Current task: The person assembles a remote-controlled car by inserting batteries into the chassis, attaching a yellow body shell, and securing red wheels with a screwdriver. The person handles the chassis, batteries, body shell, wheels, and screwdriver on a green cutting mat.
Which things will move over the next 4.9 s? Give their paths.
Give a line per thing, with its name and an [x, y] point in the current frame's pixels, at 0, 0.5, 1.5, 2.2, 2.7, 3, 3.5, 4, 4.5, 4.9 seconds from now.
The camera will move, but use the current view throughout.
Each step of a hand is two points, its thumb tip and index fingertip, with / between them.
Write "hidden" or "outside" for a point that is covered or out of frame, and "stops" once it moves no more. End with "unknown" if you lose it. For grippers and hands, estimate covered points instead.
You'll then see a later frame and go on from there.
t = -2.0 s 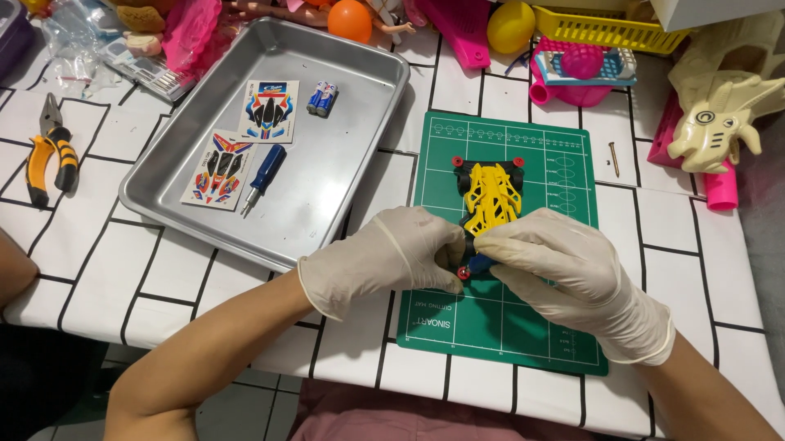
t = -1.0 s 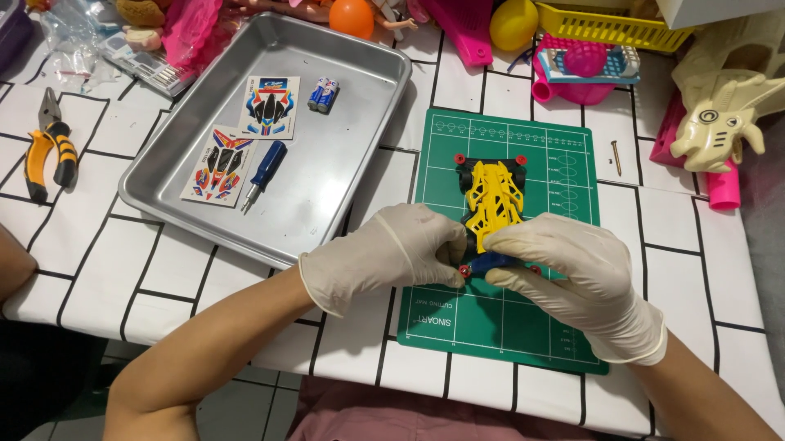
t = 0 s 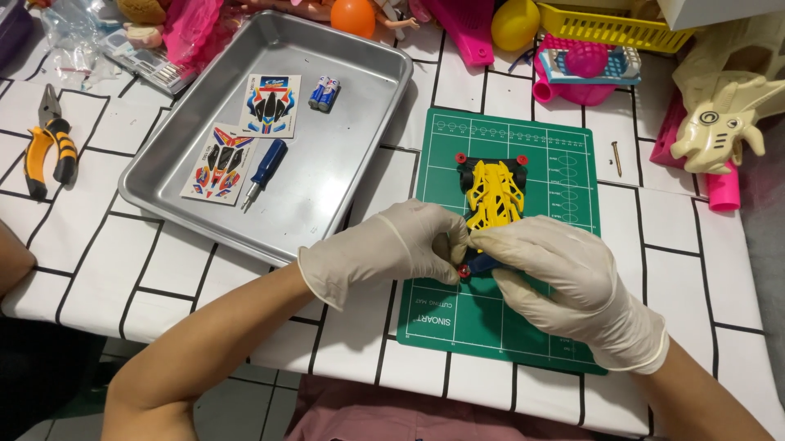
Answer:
blue-handled screwdriver: [481, 263] [483, 265] [485, 260] [483, 257] [485, 262] [491, 270] [513, 257] [610, 171] [617, 154] [617, 153]
left hand: [454, 287]/[457, 265] [458, 283]/[470, 272] [462, 275]/[471, 268] [462, 272]/[471, 268] [461, 275]/[468, 272] [459, 273]/[466, 269] [458, 270]/[472, 263] [331, 110]/[340, 107] [242, 106]/[251, 93] [237, 102]/[259, 82]
right hand: [496, 264]/[481, 240] [485, 272]/[486, 250] [516, 272]/[495, 253] [511, 272]/[496, 257] [507, 266]/[502, 249] [494, 291]/[498, 261] [508, 273]/[523, 246] [645, 153]/[644, 131] [626, 152]/[638, 121] [624, 153]/[638, 118]

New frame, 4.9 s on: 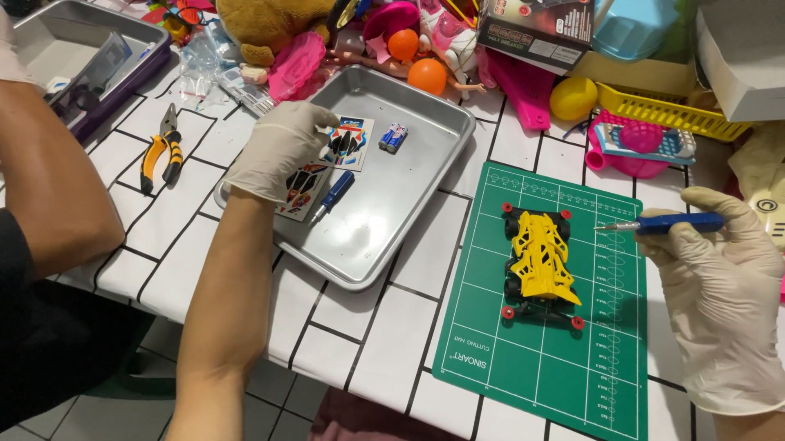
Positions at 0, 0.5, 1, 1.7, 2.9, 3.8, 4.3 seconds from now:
blue-handled screwdriver: [664, 224] [663, 225] [660, 227] [624, 274] [593, 293] [602, 281] [647, 298]
left hand: [317, 135]/[337, 121] [341, 147]/[351, 137] [349, 141]/[360, 139] [510, 272]/[525, 236] [521, 276]/[527, 249] [532, 260]/[531, 243] [535, 302]/[559, 260]
right hand: [671, 225]/[686, 195] [674, 225]/[686, 195] [668, 225]/[684, 196] [615, 285]/[652, 264] [582, 309]/[611, 281] [585, 290]/[621, 271] [637, 314]/[640, 283]

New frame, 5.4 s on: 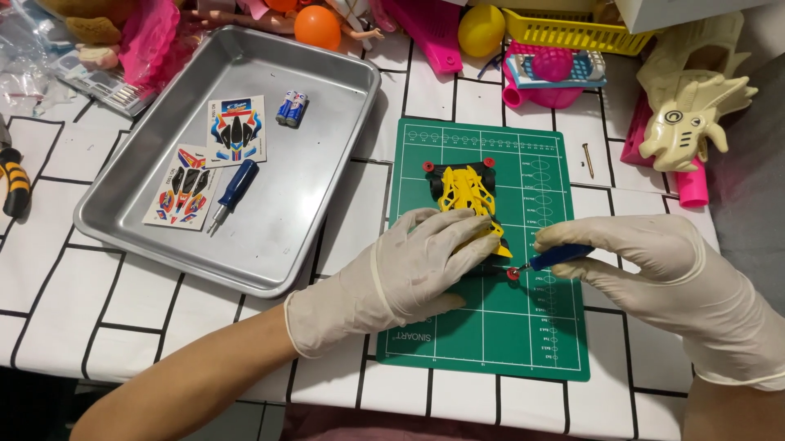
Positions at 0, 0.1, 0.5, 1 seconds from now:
left hand: [460, 303]/[497, 237] [460, 303]/[496, 237] [469, 280]/[497, 236] [461, 258]/[493, 235]

